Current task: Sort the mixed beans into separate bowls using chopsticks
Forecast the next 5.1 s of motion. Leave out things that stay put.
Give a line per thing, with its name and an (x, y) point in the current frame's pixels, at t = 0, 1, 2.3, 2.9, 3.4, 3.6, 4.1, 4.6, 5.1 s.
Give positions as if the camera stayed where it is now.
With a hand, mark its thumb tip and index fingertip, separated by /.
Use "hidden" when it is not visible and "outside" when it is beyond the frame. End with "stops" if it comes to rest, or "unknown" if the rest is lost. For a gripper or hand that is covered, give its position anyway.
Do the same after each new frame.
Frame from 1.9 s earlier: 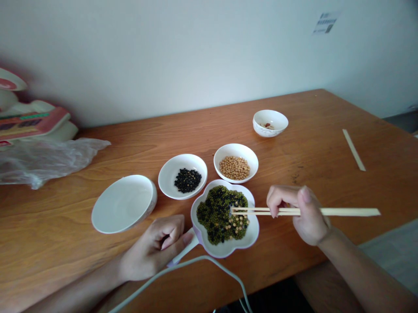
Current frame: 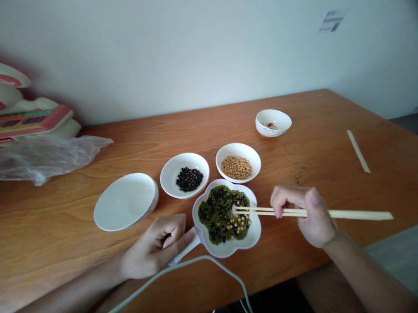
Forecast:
right hand: (308, 192)/(280, 221) (321, 186)/(288, 222) (305, 190)/(281, 220) (319, 187)/(286, 218) (325, 198)/(288, 222) (317, 196)/(287, 223) (323, 198)/(283, 224) (301, 197)/(278, 224) (299, 188)/(277, 221)

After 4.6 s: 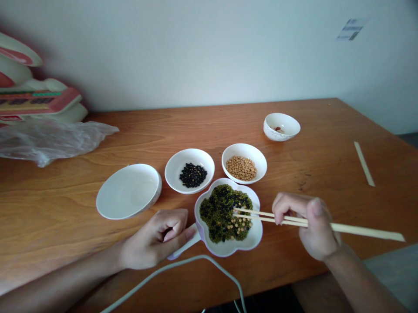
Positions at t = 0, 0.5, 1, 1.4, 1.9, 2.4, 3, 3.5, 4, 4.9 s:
pair of wooden chopsticks: (316, 224) (313, 218) (334, 220) (345, 201) (331, 214) (326, 226) (326, 232) (327, 226) (328, 225) (358, 206)
right hand: (310, 204)/(281, 228) (307, 194)/(281, 226) (376, 196)/(307, 222) (394, 178)/(316, 187) (343, 188)/(302, 220) (322, 204)/(292, 229) (323, 213)/(288, 231) (317, 205)/(288, 229) (318, 201)/(289, 228) (387, 182)/(311, 194)

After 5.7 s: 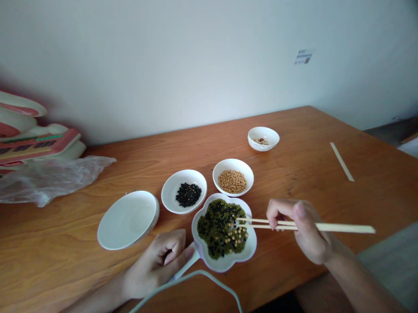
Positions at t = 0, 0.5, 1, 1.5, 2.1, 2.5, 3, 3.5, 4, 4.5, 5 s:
pair of wooden chopsticks: (304, 226) (300, 224) (304, 221) (303, 224) (301, 224) (308, 224) (319, 204) (302, 220) (294, 219) (295, 219) (318, 213)
right hand: (295, 208)/(277, 232) (291, 205)/(275, 230) (299, 199)/(278, 230) (291, 206)/(277, 232) (290, 204)/(276, 233) (303, 202)/(279, 233) (354, 180)/(294, 199) (300, 199)/(276, 226) (292, 199)/(270, 224) (289, 199)/(271, 227) (378, 201)/(306, 211)

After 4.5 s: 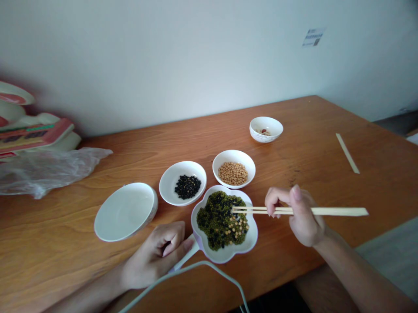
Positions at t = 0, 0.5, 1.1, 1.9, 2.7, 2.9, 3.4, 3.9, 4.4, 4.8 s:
pair of wooden chopsticks: (299, 211) (327, 205) (301, 220) (308, 218) (310, 227) (309, 236) (307, 220) (300, 229) (303, 224) (308, 223)
right hand: (295, 191)/(274, 219) (400, 192)/(313, 204) (285, 198)/(271, 220) (293, 195)/(276, 224) (309, 209)/(285, 234) (296, 222)/(284, 238) (305, 194)/(286, 232) (271, 211)/(268, 241) (288, 203)/(278, 238) (283, 203)/(277, 234)

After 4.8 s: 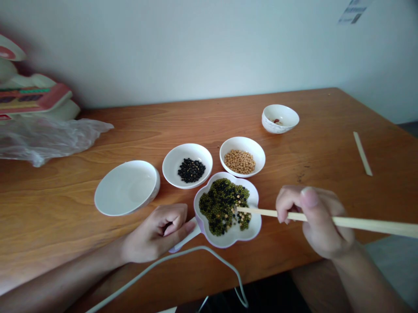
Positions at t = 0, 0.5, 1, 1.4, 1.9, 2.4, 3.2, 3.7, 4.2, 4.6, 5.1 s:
pair of wooden chopsticks: (327, 220) (333, 223) (316, 196) (314, 198) (317, 199) (315, 200) (337, 190) (326, 164) (291, 233) (281, 231) (283, 235)
right hand: (300, 196)/(286, 226) (305, 196)/(285, 227) (323, 167)/(288, 201) (316, 172)/(286, 203) (319, 173)/(289, 206) (316, 174)/(286, 207) (415, 156)/(332, 194) (373, 120)/(295, 163) (310, 217)/(275, 244) (296, 219)/(266, 244) (314, 232)/(276, 247)

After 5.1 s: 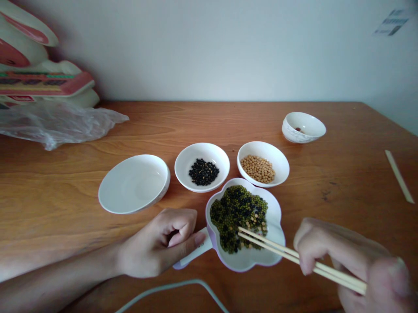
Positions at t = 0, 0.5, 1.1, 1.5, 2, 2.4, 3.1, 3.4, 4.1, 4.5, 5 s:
pair of wooden chopsticks: (330, 273) (338, 272) (340, 266) (345, 265) (345, 261) (344, 258) (352, 268) (347, 264) (361, 263) outside outside
right hand: (398, 283)/(315, 287) (393, 261)/(314, 276) (400, 258)/(318, 275) (417, 251)/(323, 276) (384, 238)/(312, 266) (361, 228)/(307, 263) outside/(324, 272) (382, 243)/(312, 269) outside/(332, 269) outside/(380, 214) unknown

